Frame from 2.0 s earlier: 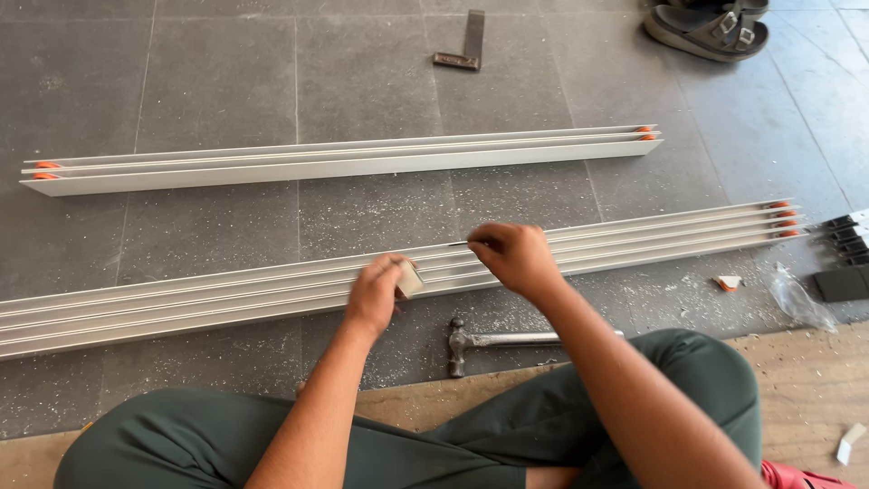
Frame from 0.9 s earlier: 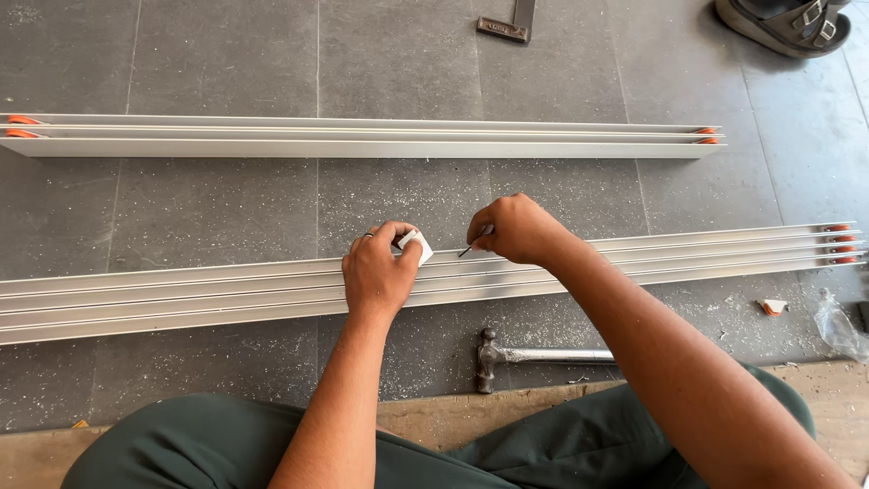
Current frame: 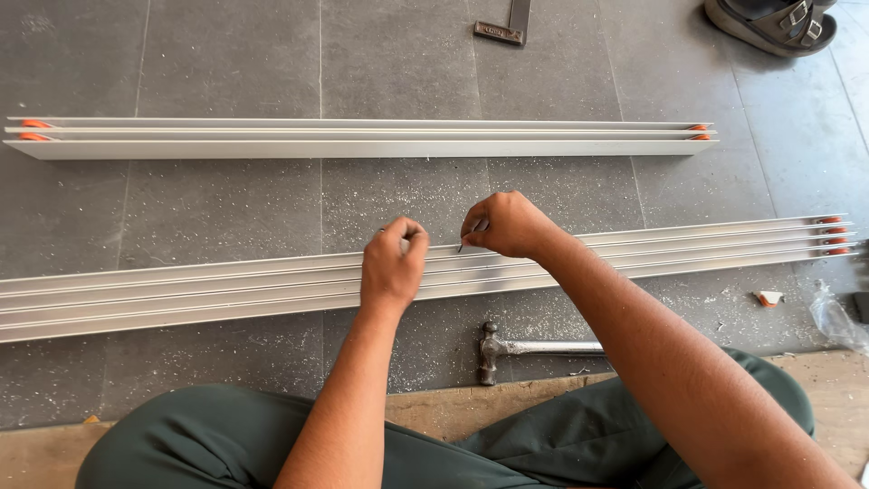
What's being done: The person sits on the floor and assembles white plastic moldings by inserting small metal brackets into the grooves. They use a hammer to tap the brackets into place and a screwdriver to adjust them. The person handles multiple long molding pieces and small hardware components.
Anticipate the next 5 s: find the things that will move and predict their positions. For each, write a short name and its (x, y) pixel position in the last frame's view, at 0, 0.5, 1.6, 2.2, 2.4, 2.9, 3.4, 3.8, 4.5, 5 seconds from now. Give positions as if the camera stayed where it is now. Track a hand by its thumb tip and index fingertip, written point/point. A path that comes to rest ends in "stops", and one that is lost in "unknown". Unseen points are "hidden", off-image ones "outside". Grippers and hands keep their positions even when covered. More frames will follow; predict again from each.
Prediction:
small white aluminium profile piece: (406, 243) (444, 247) (440, 245) (438, 245) (446, 259) (475, 304) stops
thin metal nail: (463, 244) (463, 236) (451, 241) (469, 238) (479, 255) (503, 291) (500, 304) stops
left hand: (421, 235)/(424, 243) (456, 250)/(446, 238) (456, 246)/(450, 241) (476, 248)/(472, 239) (466, 249)/(460, 246) (478, 306)/(476, 273) (481, 308)/(485, 284) stops
right hand: (466, 242)/(469, 236) (461, 244)/(462, 234) (461, 245)/(459, 236) (481, 239)/(473, 239) (506, 249)/(496, 254) (517, 304)/(510, 296) (515, 312)/(514, 302) (511, 315)/(512, 304) stops

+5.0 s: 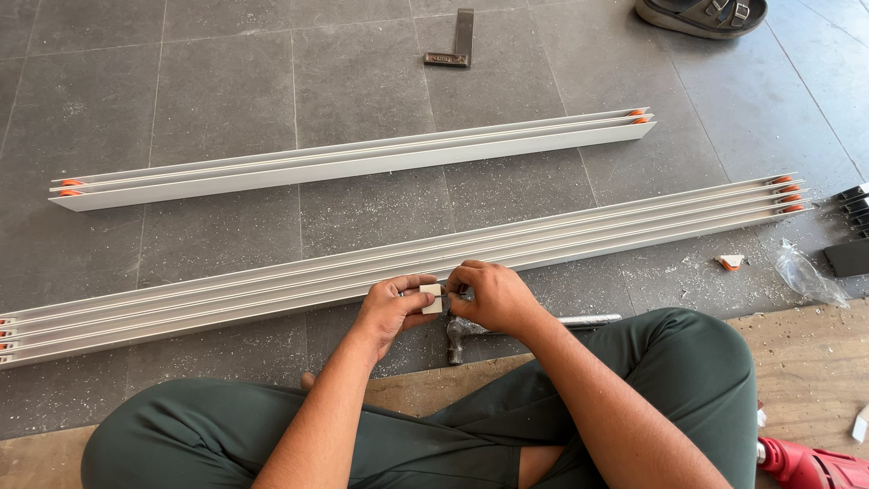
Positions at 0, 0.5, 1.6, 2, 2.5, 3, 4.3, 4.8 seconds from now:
small white aluminium profile piece: (430, 299) (430, 300) (428, 291) (422, 277) (418, 277) (428, 279) (409, 317) (410, 309)
left hand: (430, 296)/(436, 281) (430, 298)/(436, 283) (412, 287)/(431, 271) (403, 277)/(420, 257) (402, 275)/(418, 258) (427, 273)/(427, 263) (426, 302)/(426, 295) unknown
right hand: (454, 300)/(455, 290) (453, 301)/(455, 292) (466, 286)/(466, 277) (475, 286)/(478, 282) (479, 292)/(481, 287) (481, 293)/(483, 287) (544, 269)/(538, 258) (550, 268)/(547, 260)

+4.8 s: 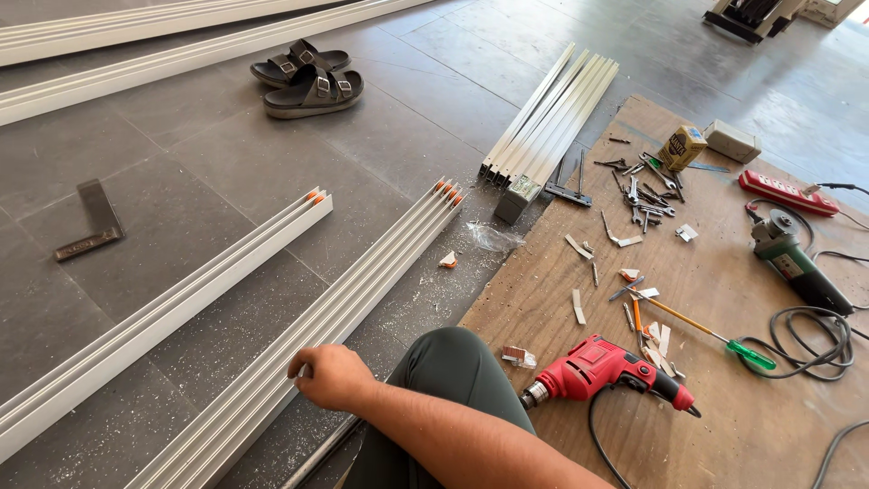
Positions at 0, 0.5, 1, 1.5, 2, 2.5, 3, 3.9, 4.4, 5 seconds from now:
small white aluminium profile piece: outside outside outside outside outside outside (452, 288) (533, 269) (527, 275) (525, 275)
thin metal nail: hidden hidden hidden (268, 385) (226, 452) (257, 411) hidden hidden hidden hidden
right hand: (301, 381)/(296, 375) (299, 376)/(279, 363) (292, 381)/(278, 377) (261, 395)/(264, 389) (230, 439)/(228, 436) (252, 394)/(249, 394) (525, 239)/(513, 235) (608, 193)/(605, 195) (648, 193)/(655, 183) (661, 208)/(666, 206)

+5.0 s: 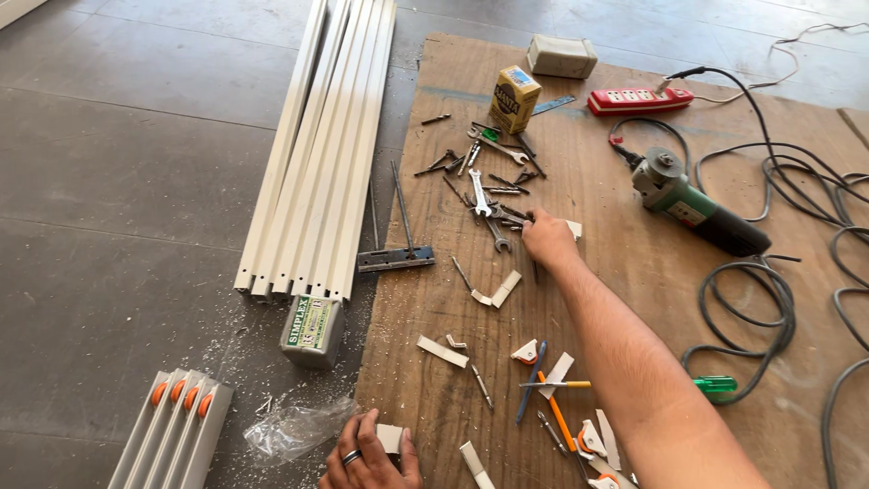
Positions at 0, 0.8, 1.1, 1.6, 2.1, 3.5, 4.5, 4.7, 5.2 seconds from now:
small white aluminium profile piece: (388, 439) (393, 436) (387, 435) (388, 434) (396, 433) outside hidden hidden hidden
dark metal drill bit: hidden hidden hidden hidden (457, 218) outside hidden hidden hidden
steel open-end wrench: (518, 231) (518, 231) (518, 231) (544, 235) (532, 236) hidden hidden hidden hidden
dark open-end wrench: (496, 232) (485, 243) (492, 240) (513, 233) (512, 246) hidden hidden hidden hidden
left hand: (404, 436)/(372, 409) (409, 433)/(371, 407) (401, 434)/(369, 406) (403, 433)/(372, 407) (412, 434)/(376, 409) outside unknown
right hand: (526, 221)/(531, 213) (476, 259)/(493, 236) (489, 258)/(509, 256) (514, 248)/(532, 250) (467, 227)/(470, 230) unknown

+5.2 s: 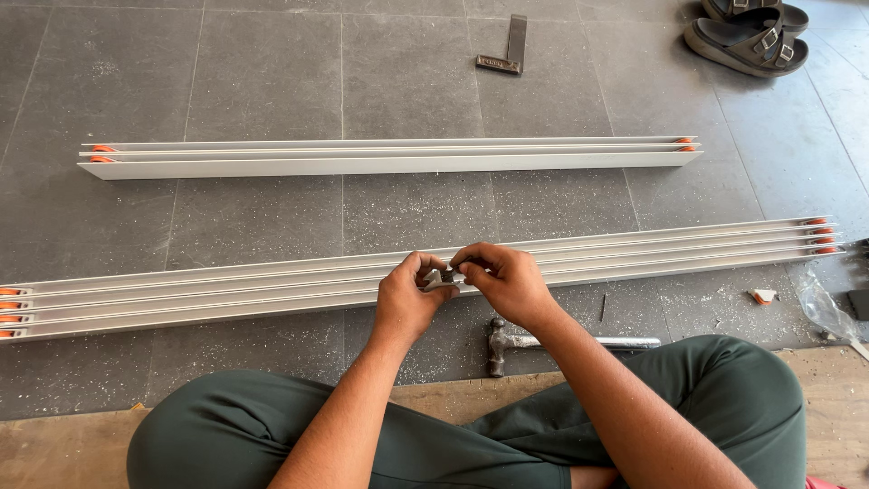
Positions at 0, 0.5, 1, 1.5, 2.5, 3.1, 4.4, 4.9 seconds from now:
small white aluminium profile piece: (441, 277) (436, 280) (434, 283) (431, 281) (434, 280) (474, 275) (477, 291) (477, 292)
thin metal nail: (603, 307) (603, 307) (603, 307) (603, 307) hidden (506, 232) (502, 239) (500, 238)
dark metal drill bit: (455, 265) (448, 268) (446, 273) (502, 239) (538, 323) stops
left hand: (458, 290)/(442, 269) (455, 289)/(440, 271) (453, 293)/(439, 275) (451, 294)/(436, 275) (449, 288)/(435, 270) (483, 287)/(474, 263) (481, 304)/(476, 280) (481, 304)/(474, 285)
right hand: (463, 269)/(456, 260) (464, 264)/(458, 257) (454, 269)/(448, 262) (521, 220)/(512, 226) (571, 333)/(584, 321) (518, 241)/(516, 234) (516, 246)/(512, 241) (516, 248)/(511, 240)

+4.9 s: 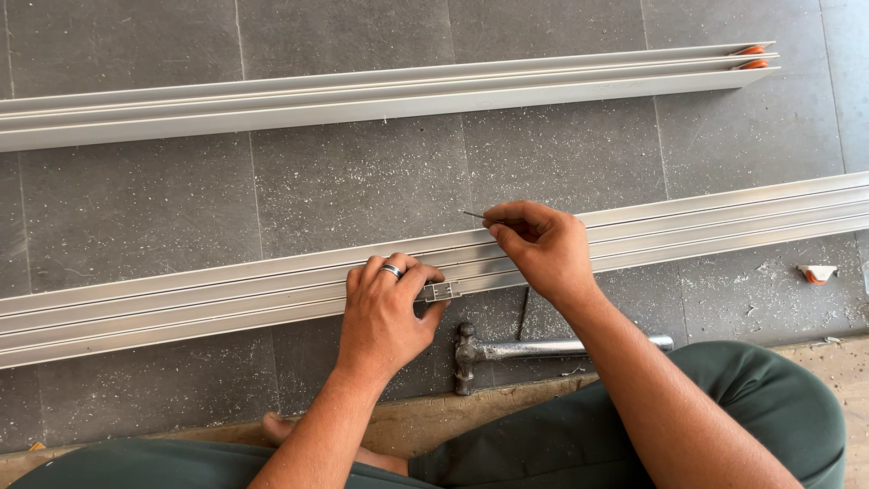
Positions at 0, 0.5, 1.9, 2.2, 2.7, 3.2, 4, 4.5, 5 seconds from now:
thin metal nail: (474, 215) (470, 252) (452, 286) (456, 285) (457, 279) (455, 279) hidden hidden (461, 286)
right hand: (496, 230)/(490, 215) (488, 253)/(479, 241) (481, 298)/(452, 292) (481, 292)/(458, 288) (480, 289)/(455, 289) (483, 286)/(455, 288) (459, 300)/(455, 288) (450, 298)/(460, 285) (474, 283)/(482, 271)

